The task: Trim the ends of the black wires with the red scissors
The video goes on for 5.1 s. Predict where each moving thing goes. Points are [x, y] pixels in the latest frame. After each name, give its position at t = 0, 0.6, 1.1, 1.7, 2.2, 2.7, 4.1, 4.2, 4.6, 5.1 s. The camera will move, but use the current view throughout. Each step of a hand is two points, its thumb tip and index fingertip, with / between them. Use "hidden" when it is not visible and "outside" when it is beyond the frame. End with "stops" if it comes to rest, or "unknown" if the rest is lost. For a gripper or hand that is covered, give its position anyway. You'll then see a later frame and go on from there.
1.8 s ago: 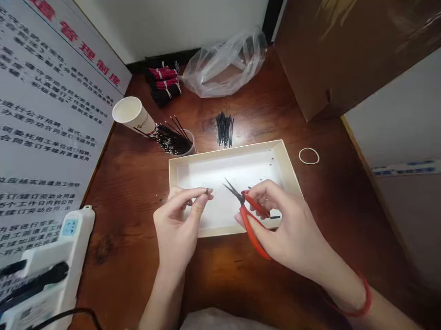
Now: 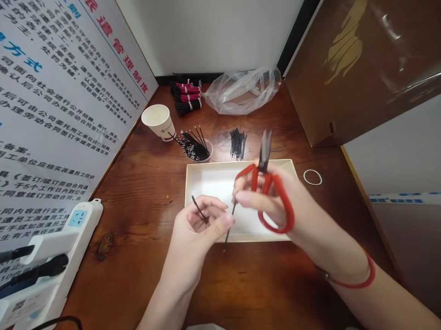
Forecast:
red-handled scissors: [264, 182] [246, 123] [269, 177] [257, 215] [259, 189] [255, 134] [224, 121] [207, 125] [238, 133] [268, 210]
short black wire: [230, 223] [245, 139] [251, 145] [251, 145] [251, 145] hidden hidden hidden hidden hidden
short black wire: [202, 214] [217, 216] [220, 215] [221, 199] [232, 213] [250, 144] hidden hidden hidden hidden
short black wire: hidden hidden hidden hidden hidden hidden hidden hidden [216, 147] [223, 208]
short black wire: hidden hidden hidden hidden hidden hidden hidden hidden [213, 150] [220, 208]
left hand: [233, 209]/[226, 211] [223, 197]/[222, 206] [228, 204]/[222, 202] [222, 196]/[228, 201] [230, 199]/[213, 205] [230, 205]/[231, 210] [230, 205]/[231, 214] [228, 204]/[231, 213] [217, 193]/[230, 194] [233, 203]/[233, 204]
right hand: [229, 197]/[244, 182] [244, 132]/[249, 128] [254, 181]/[265, 171] [258, 216]/[258, 213] [231, 184]/[256, 180] [246, 138]/[252, 136] [213, 123]/[223, 119] [198, 133]/[210, 125] [218, 136]/[239, 128] [234, 214]/[260, 202]

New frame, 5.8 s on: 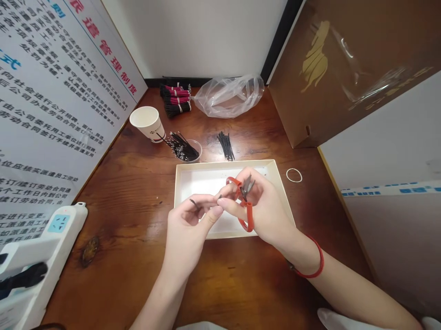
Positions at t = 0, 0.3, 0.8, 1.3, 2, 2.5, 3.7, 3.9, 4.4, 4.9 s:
red-handled scissors: [244, 198] [253, 197] [244, 216] stops
left hand: [223, 204]/[220, 203] [214, 201]/[216, 200] stops
right hand: [210, 207]/[237, 195] [237, 209]/[244, 193] [241, 217]/[245, 215] [243, 217]/[245, 217] [244, 214]/[247, 216] [242, 215]/[244, 216] stops

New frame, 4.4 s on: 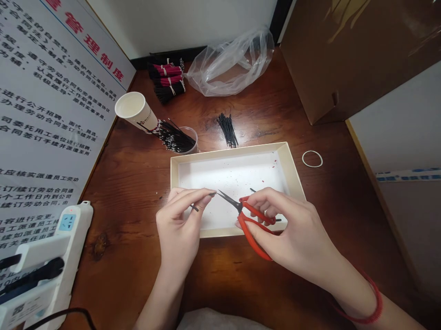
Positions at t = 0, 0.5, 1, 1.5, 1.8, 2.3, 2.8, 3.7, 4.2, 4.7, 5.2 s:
short black wire: [194, 207] [195, 209] [195, 209] [197, 205] [197, 205] [198, 203] [199, 203] [199, 203] [200, 200] stops
left hand: [209, 195]/[217, 195] [209, 195]/[218, 195] [209, 196]/[219, 196] [207, 194]/[218, 197] [207, 195]/[218, 197] [206, 194]/[219, 198] [206, 194]/[219, 199] [206, 194]/[219, 199] [204, 194]/[217, 201] [204, 195]/[217, 203] [201, 195]/[215, 205]

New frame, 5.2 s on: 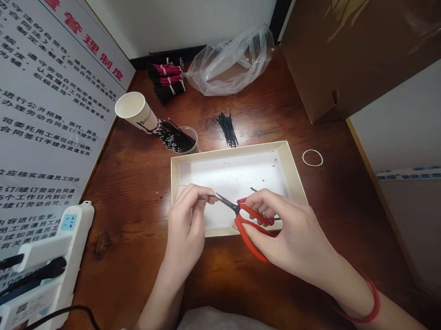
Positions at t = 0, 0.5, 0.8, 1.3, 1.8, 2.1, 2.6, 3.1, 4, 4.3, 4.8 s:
red-handled scissors: [243, 216] [244, 215] [246, 216] [250, 207] [250, 207] [249, 206] [250, 208] [254, 207] [244, 210] [295, 178] [260, 199]
short black wire: [208, 195] [208, 196] [208, 194] [204, 239] [206, 238] [205, 239] [207, 230] [211, 213] [226, 204] [232, 206] [235, 204]
short black wire: [202, 198] [202, 199] [201, 199] [172, 223] [171, 222] [171, 222] [171, 220] [180, 222] [202, 213] [209, 210] [205, 214]
left hand: [201, 195]/[215, 204] [202, 194]/[215, 204] [206, 192]/[218, 199] [212, 207]/[211, 210] [215, 214]/[209, 214] [215, 212]/[209, 212] [216, 210]/[208, 209] [218, 207]/[213, 205] [226, 212]/[241, 226] [212, 198]/[209, 185] [232, 215]/[231, 218]
right hand: [241, 217]/[248, 217] [245, 213]/[248, 216] [243, 214]/[250, 214] [243, 207]/[249, 206] [243, 206]/[250, 208] [243, 207]/[248, 206] [243, 207]/[248, 207] [240, 207]/[251, 205] [224, 214]/[241, 201] [233, 189]/[269, 179] [215, 219]/[251, 195]

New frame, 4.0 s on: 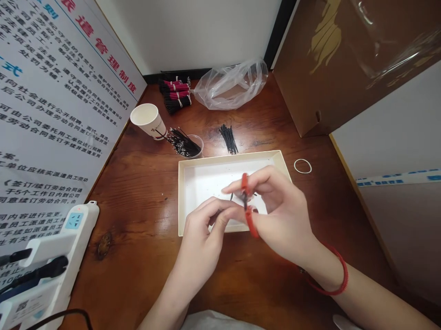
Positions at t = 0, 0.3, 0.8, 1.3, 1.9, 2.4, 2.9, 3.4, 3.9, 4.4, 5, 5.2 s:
red-handled scissors: [247, 204] [287, 176] [260, 194] [260, 196] [251, 199] [249, 212] [250, 213] [250, 213] [250, 214] [253, 211] [250, 215] [250, 215]
short black wire: [231, 200] [237, 200] [239, 200] [227, 211] [224, 204] [218, 196] stops
short black wire: [209, 209] [215, 206] [213, 209] [211, 210] [206, 206] [203, 205] stops
left hand: [231, 208]/[243, 220] [218, 196]/[215, 185] [236, 209]/[235, 213] [232, 212]/[232, 217] [226, 204]/[227, 206] [218, 196]/[223, 198] stops
right hand: [230, 209]/[245, 196] [239, 185]/[267, 178] [225, 209]/[252, 191] [224, 209]/[251, 194] [226, 208]/[246, 194] [241, 220]/[250, 210] [244, 221]/[249, 210] [245, 221]/[249, 210] [246, 220]/[250, 212] [250, 215]/[255, 212] [242, 222]/[250, 217] [243, 220]/[250, 217]

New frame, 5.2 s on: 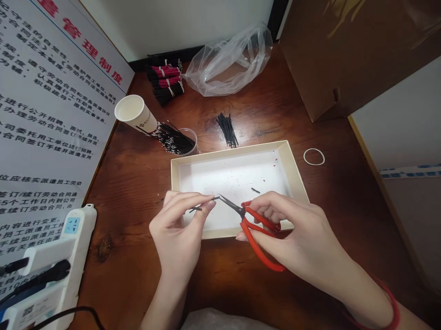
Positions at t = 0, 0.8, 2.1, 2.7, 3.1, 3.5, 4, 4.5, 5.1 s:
red-handled scissors: [250, 221] [256, 212] [251, 223] [252, 224] stops
short black wire: [212, 200] [208, 225] [212, 201] stops
left hand: [210, 200]/[216, 200] [216, 206]/[217, 209] [210, 203]/[217, 199] stops
right hand: [242, 226]/[250, 223] [237, 212]/[254, 209] [247, 224]/[254, 225] [249, 224]/[252, 227] [247, 225]/[255, 224] [247, 223]/[254, 226] [248, 226]/[256, 230] stops

